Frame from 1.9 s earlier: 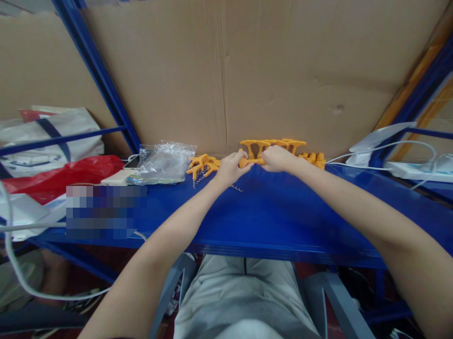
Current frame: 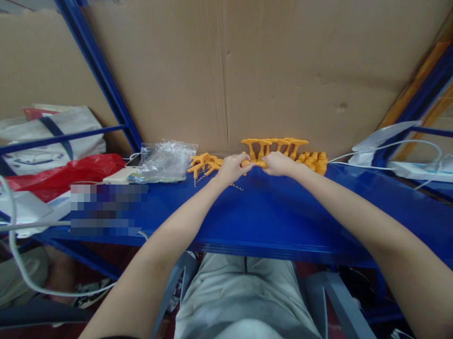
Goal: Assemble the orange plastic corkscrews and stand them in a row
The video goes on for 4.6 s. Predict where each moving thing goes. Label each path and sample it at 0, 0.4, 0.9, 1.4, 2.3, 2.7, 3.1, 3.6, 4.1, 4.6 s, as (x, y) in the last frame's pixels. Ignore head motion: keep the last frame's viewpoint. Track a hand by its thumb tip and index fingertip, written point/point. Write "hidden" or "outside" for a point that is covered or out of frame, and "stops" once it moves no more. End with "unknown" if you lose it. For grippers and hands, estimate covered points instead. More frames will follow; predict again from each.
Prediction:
orange corkscrew with cap: (251, 163) (251, 165) (243, 157) (244, 152) (243, 151) (244, 151) (244, 151) (242, 150) (241, 148) (240, 156)
left hand: (252, 164)/(248, 162) (251, 165)/(248, 161) (241, 160)/(244, 151) (230, 160)/(233, 158) (234, 163)/(237, 162) (233, 164)/(236, 164) (233, 164)/(236, 166) stops
right hand: (259, 167)/(264, 166) (261, 168)/(262, 168) (244, 162)/(247, 163) (242, 152)/(244, 157) (244, 150)/(248, 149) (243, 151)/(247, 150) (243, 148)/(247, 153) (244, 143)/(246, 144) (245, 147)/(245, 147) (245, 158)/(247, 157)

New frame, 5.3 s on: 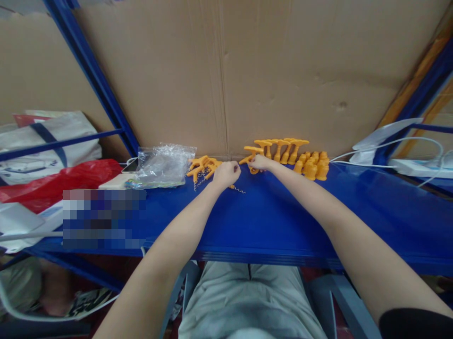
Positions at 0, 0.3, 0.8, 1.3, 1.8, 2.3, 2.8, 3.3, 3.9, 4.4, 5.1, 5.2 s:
orange corkscrew with cap: (248, 161) (246, 166) (246, 166) (246, 166) (246, 166) (246, 166) (246, 166) (246, 166) (241, 164) (238, 162) (242, 166) (242, 166)
orange corkscrew with cap: (253, 153) (252, 161) (248, 166) (250, 154) (258, 164) (258, 167) (257, 168) (255, 165) hidden hidden (257, 166) (257, 166)
left hand: (235, 168)/(237, 171) (235, 171)/(237, 170) (236, 176)/(237, 172) (236, 177)/(237, 173) (236, 177)/(237, 175) (228, 177)/(231, 176) (228, 177)/(229, 175) (229, 176)/(230, 175) (230, 175)/(230, 174) (229, 175)/(229, 173) (226, 175)/(229, 172) (225, 176)/(229, 171)
right hand: (247, 164)/(250, 170) (247, 168)/(249, 172) (251, 171)/(252, 169) (248, 150)/(249, 153) (253, 160)/(253, 157) (259, 171)/(256, 165) (258, 173)/(253, 170) (255, 168)/(254, 165) (242, 170)/(243, 168) (237, 168)/(241, 168) (301, 162)/(303, 159) (305, 165)/(307, 163)

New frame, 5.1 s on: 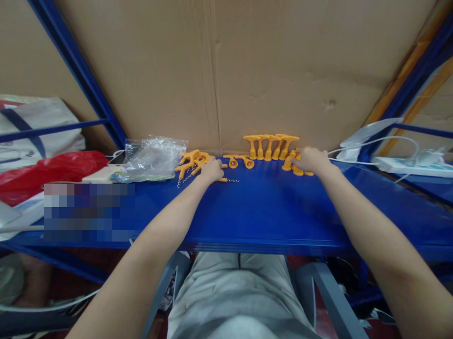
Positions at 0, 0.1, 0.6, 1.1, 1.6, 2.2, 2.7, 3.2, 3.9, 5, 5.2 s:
orange T-handle corkscrew: (224, 180) (224, 180) (223, 178) (223, 175) (238, 168) (235, 170) (239, 167) (241, 166) stops
orange plastic cap: (298, 169) (298, 170) (291, 172) (264, 170) (266, 170) (264, 169) (260, 168) (258, 165) stops
left hand: (218, 169)/(221, 167) (217, 170)/(221, 166) (218, 175)/(219, 174) (213, 177)/(219, 174) (232, 168)/(233, 169) (233, 170)/(236, 169) (234, 169)/(235, 171) (236, 168)/(240, 168) (237, 167)/(242, 167) stops
right hand: (291, 158)/(293, 155) (295, 161)/(297, 159) (287, 167)/(287, 164) (262, 176)/(263, 178) (267, 174)/(267, 169) (267, 173)/(267, 167) (263, 171)/(263, 164) (260, 170)/(262, 164) (256, 170)/(262, 162) (258, 158)/(263, 169) (258, 165)/(259, 165)

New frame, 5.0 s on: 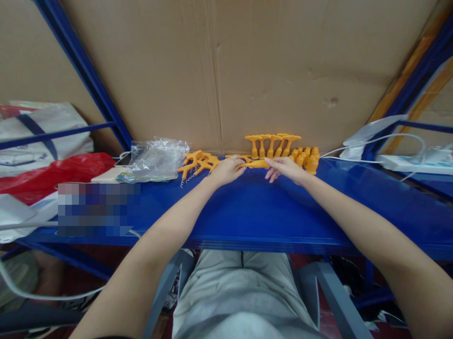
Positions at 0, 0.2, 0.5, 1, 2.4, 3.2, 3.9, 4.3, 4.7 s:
orange T-handle corkscrew: (244, 165) (244, 165) (245, 164) (246, 165) (246, 164) (253, 155) (251, 152) (243, 156) (244, 155)
orange plastic cap: (260, 164) (259, 164) (260, 163) (261, 163) (260, 164) (267, 155) (261, 158) (258, 160) (256, 161)
left hand: (242, 167)/(244, 167) (243, 167)/(244, 167) (243, 167)/(244, 167) (243, 166)/(244, 166) (243, 166)/(245, 164) (236, 164)/(240, 155) (219, 171)/(225, 164) (218, 171)/(223, 164) (221, 163)/(223, 159)
right hand: (260, 158)/(265, 168) (260, 164)/(261, 164) (262, 168)/(263, 159) (260, 159)/(265, 167) (259, 160)/(260, 168) (264, 159)/(268, 150) (257, 160)/(253, 151) (244, 161)/(240, 159) (246, 163)/(239, 157)

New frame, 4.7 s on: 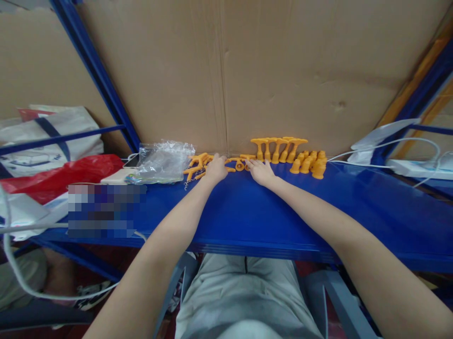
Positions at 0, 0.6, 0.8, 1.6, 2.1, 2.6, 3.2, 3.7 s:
orange T-handle corkscrew: (228, 169) (227, 171) (229, 173) (244, 181) (247, 171) (246, 169) stops
orange plastic cap: (295, 168) (295, 168) (294, 169) (282, 169) (275, 168) (274, 167) (268, 166) (267, 166)
left hand: (226, 166)/(228, 162) (235, 177)/(245, 171) (236, 179)/(243, 177) (238, 184)/(247, 182) (241, 175)/(244, 170) (242, 173)/(244, 167) (246, 169)/(248, 165) (244, 169)/(243, 164)
right hand: (251, 166)/(244, 159) (273, 155)/(270, 153) (294, 161)/(293, 158) (276, 171)/(278, 169) (278, 169)/(270, 164) (276, 169)/(268, 162) (268, 168)/(258, 160) (268, 171)/(260, 161)

